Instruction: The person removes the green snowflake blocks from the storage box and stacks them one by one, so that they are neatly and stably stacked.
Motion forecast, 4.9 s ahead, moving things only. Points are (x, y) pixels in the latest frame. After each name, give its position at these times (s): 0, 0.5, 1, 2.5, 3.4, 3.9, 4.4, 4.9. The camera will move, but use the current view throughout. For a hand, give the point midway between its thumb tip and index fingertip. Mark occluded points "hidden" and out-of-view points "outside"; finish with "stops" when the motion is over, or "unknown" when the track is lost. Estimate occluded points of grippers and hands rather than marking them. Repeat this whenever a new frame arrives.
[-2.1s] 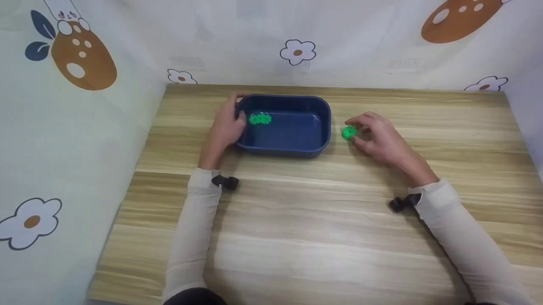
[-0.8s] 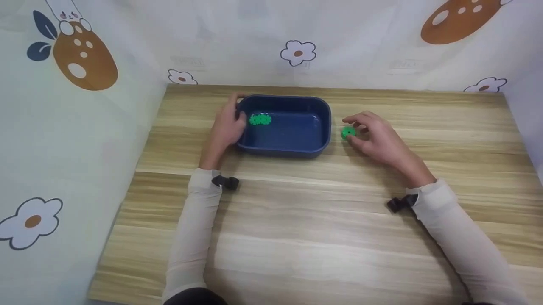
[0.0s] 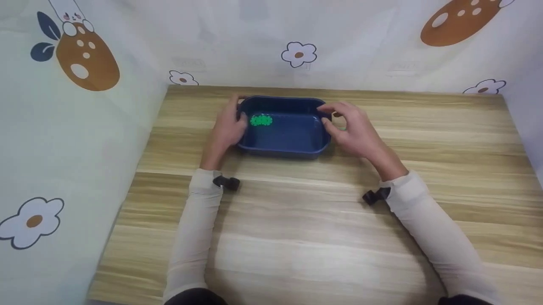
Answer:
green snowflake block: (267, 120) (267, 120) (267, 120) (267, 120) (269, 127) (273, 128) (277, 130) (283, 128)
green snowflake block: (261, 120) (261, 120) (261, 120) (261, 120) (262, 122) (267, 126) (270, 129) (270, 130)
right hand: (318, 118) (303, 118) (287, 121) (261, 127) (266, 131) (268, 132) (272, 134) (276, 129)

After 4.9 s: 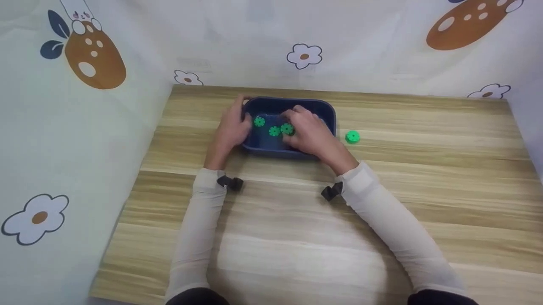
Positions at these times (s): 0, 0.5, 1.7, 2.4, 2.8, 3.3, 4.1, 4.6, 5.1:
green snowflake block: (287, 129) (289, 130) (321, 137) (342, 136) (348, 133) (354, 131) (353, 136) stops
right hand: (280, 130) (283, 133) (313, 142) (336, 140) (343, 138) (349, 135) stops

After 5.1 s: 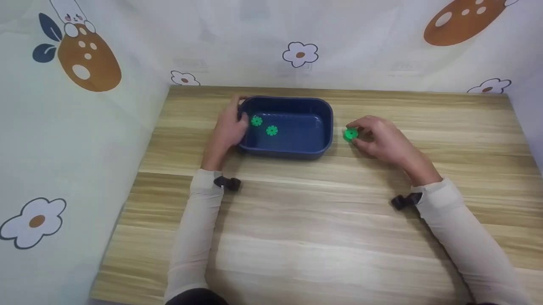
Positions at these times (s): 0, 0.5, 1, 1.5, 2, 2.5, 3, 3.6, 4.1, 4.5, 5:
right hand: (347, 138) (352, 124) (328, 120) (306, 124) (285, 129) (270, 131) (266, 134) (268, 138) (272, 140) (273, 139) (268, 124)

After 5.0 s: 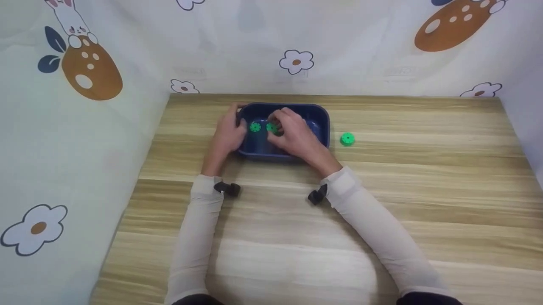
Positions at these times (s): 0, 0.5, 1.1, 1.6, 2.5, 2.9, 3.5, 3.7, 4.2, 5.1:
green snowflake block: (271, 128) (272, 115) (286, 122) (303, 128) (343, 127) (350, 128) (348, 136) stops
right hand: (266, 130) (267, 118) (279, 126) (296, 131) (337, 131) (345, 132) (345, 139) stops

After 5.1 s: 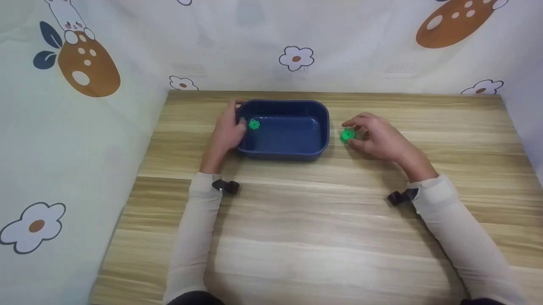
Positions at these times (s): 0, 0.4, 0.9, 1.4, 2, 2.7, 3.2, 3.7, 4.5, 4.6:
green snowflake block: (255, 125) (255, 125) (255, 125) (255, 125) (255, 125) (255, 125) (255, 125) (255, 128) (265, 134) (265, 134)
right hand: (343, 137) (342, 125) (323, 121) (303, 124) (281, 130) (257, 133) (251, 135) (250, 132) (263, 137) (263, 138)

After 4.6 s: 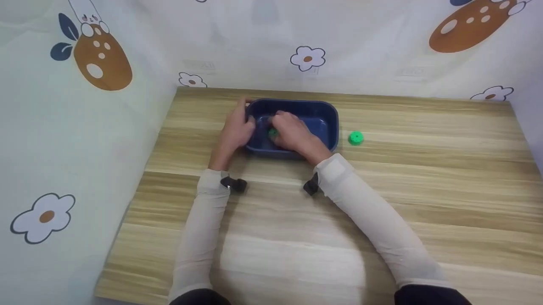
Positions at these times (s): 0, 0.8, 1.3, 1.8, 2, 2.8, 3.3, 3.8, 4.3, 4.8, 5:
green snowflake block: (273, 133) (281, 126) (289, 130) (301, 132) (306, 134) (329, 138) (342, 138) (356, 130) (359, 132) stops
right hand: (271, 137) (272, 128) (281, 133) (293, 137) (298, 139) (322, 142) (335, 142) (352, 134) (355, 136) (352, 139) (351, 139)

